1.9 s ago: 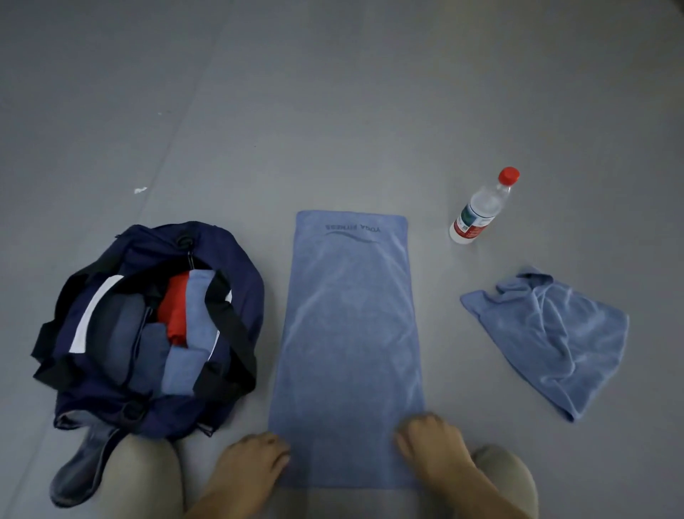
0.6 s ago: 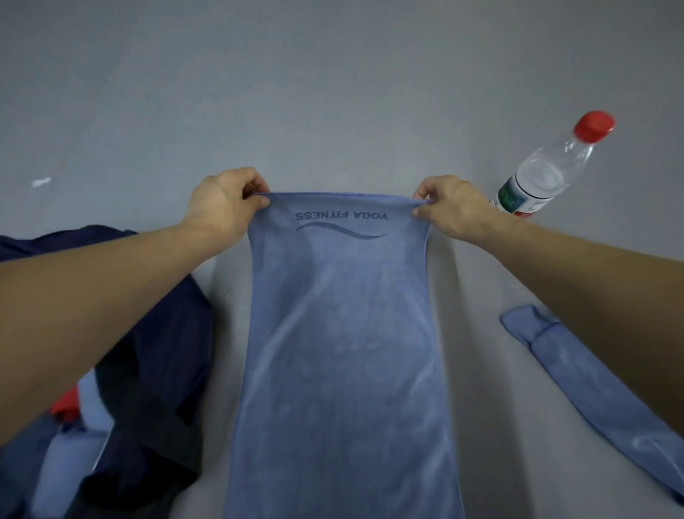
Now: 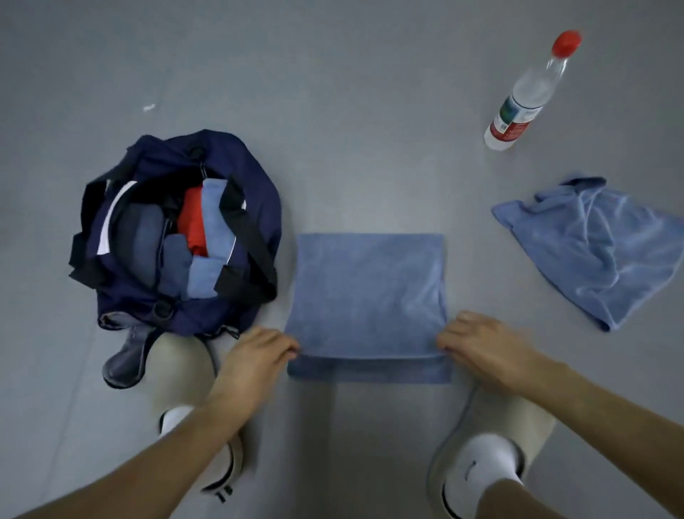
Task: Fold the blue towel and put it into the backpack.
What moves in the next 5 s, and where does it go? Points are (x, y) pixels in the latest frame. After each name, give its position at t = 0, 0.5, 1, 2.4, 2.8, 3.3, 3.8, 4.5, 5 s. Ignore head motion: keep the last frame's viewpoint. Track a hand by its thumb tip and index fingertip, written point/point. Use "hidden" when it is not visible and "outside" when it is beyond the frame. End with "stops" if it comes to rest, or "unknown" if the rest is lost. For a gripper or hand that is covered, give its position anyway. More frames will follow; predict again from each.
blue towel: (369, 305) (373, 317) (378, 305) (384, 299) (388, 297) (396, 274) (377, 287) (392, 273) (385, 267)
left hand: (290, 351)/(292, 351) (340, 290)/(339, 265) (338, 251)/(338, 228) (374, 301)/(368, 270) (358, 276)/(359, 254) (337, 243)/(340, 238) (353, 280)/(338, 264) (391, 270)/(388, 237) (390, 285)/(392, 283)
right hand: (457, 362)/(454, 357) (392, 290)/(399, 268) (420, 258)/(420, 237) (408, 316)/(408, 284) (438, 283)/(434, 267) (463, 274)/(455, 268) (425, 312)/(408, 294) (419, 345)/(395, 310) (398, 326)/(400, 322)

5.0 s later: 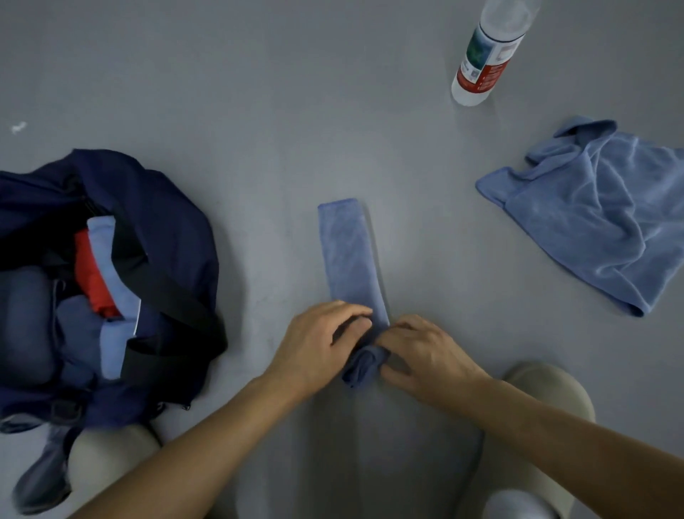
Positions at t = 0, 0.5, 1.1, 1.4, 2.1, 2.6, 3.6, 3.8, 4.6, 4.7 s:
blue towel: (353, 289) (350, 271) (352, 270) (348, 269) (354, 282) (351, 281) (50, 236) (32, 271) (84, 302) (96, 302)
left hand: (362, 318)/(366, 308) (356, 299)/(348, 285) (360, 341)/(347, 287) (356, 319)/(356, 292) (347, 298)/(338, 258) (346, 316)/(346, 255) (50, 221)/outside (22, 267)/outside (79, 298)/(30, 250) (101, 302)/(65, 260)
right hand: (382, 363)/(384, 355) (377, 319)/(370, 289) (375, 330)/(370, 285) (374, 316)/(365, 284) (370, 331)/(362, 277) (369, 321)/(362, 279) (77, 255)/(50, 136) (47, 281)/(2, 201) (139, 314)/(117, 236) (146, 312)/(114, 235)

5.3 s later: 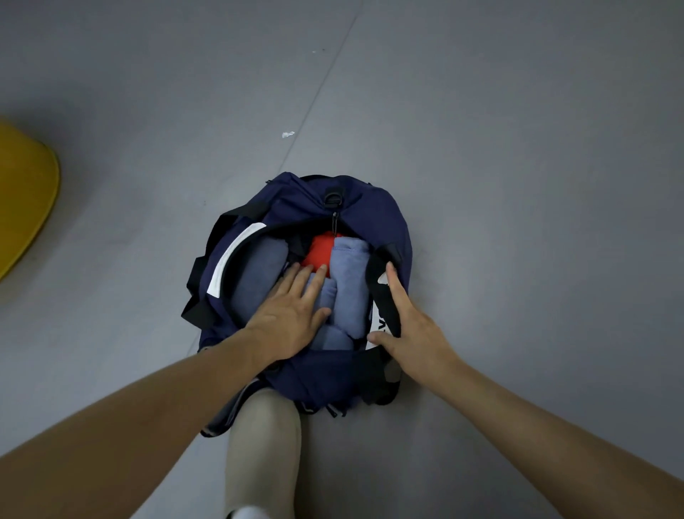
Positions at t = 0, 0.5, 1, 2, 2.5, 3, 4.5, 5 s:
blue towel: (324, 296) (302, 292) stops
left hand: (328, 305)/(318, 266) (449, 291)/(437, 231) outside unknown
right hand: (368, 335)/(388, 260) (475, 336)/(503, 240) outside unknown

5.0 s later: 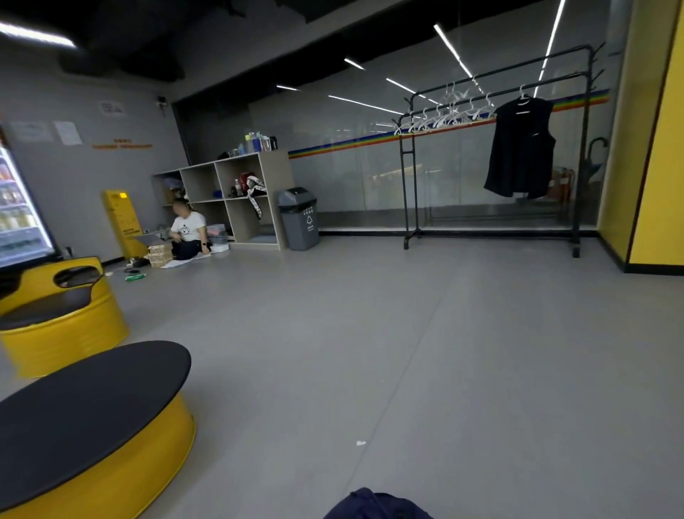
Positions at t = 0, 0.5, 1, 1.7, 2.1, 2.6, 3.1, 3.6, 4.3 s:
blue towel: hidden hidden outside (640, 462) outside outside outside outside outside

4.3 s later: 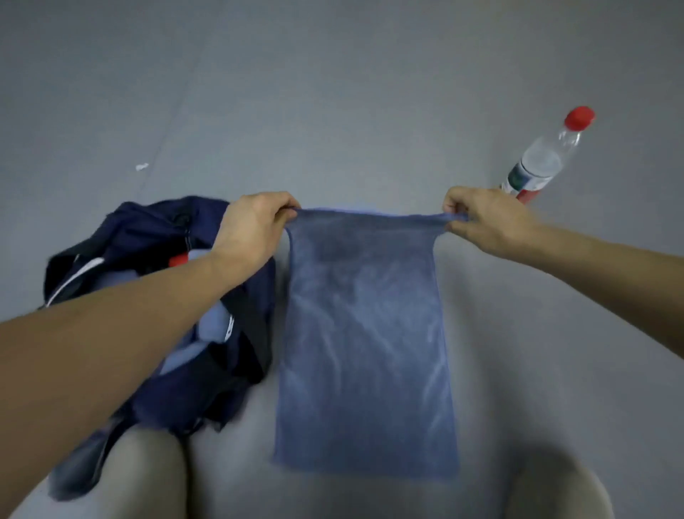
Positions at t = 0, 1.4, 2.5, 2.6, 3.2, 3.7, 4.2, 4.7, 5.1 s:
blue towel: (366, 342) (382, 365) (375, 376) (377, 374) (384, 357) (376, 367) (391, 361) (387, 337) (388, 329)
left hand: (288, 207)/(294, 208) (337, 305)/(335, 280) (303, 411)/(297, 398) (320, 395)/(312, 383) (332, 313)/(334, 309) (334, 383)/(325, 371) (385, 342)/(393, 306) (384, 357)/(388, 348) (391, 347)/(382, 330)
right hand: (451, 222)/(453, 218) (421, 317)/(424, 289) (443, 432)/(445, 427) (431, 408)/(434, 407) (442, 332)/(437, 324) (437, 392)/(432, 390) (432, 419)/(399, 394) (399, 384)/(423, 397) (406, 373)/(406, 340)

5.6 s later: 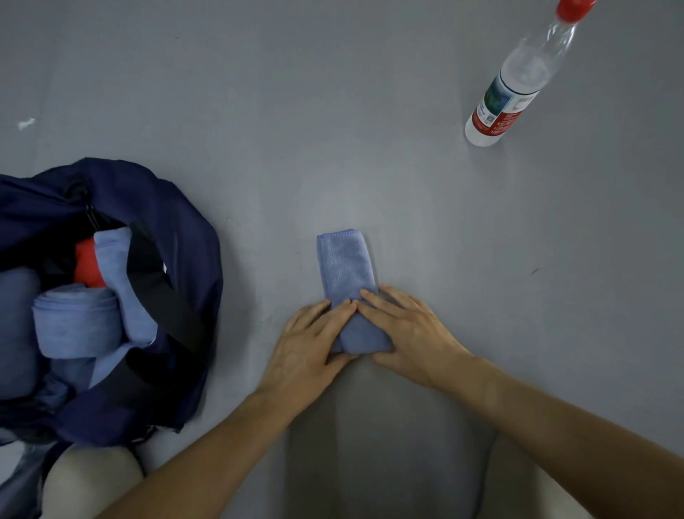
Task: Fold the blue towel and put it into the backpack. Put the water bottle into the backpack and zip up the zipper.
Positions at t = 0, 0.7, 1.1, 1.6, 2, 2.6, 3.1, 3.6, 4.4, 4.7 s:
blue towel: (351, 291) (345, 296) (294, 270) outside (79, 248) (86, 252) (90, 251) (83, 245) (68, 255) (68, 255)
navy backpack: (105, 302) (105, 302) (105, 302) (105, 302) (105, 302) (99, 319) (94, 317) (93, 320) (96, 317) (100, 312)
left hand: (356, 349)/(350, 301) (341, 286)/(317, 289) (260, 262)/(242, 253) outside (77, 250)/(66, 234) (86, 248)/(91, 223) (78, 249)/(48, 224) (95, 253)/(76, 223) (106, 284)/(120, 275) (113, 307)/(82, 260)
right hand: (372, 350)/(359, 302) (371, 333)/(356, 285) (289, 279)/(303, 269) outside (130, 263)/(135, 201) (153, 243)/(139, 181) (131, 225)/(127, 174) (146, 219)/(140, 184) (172, 257)/(187, 266) (206, 239)/(224, 268)

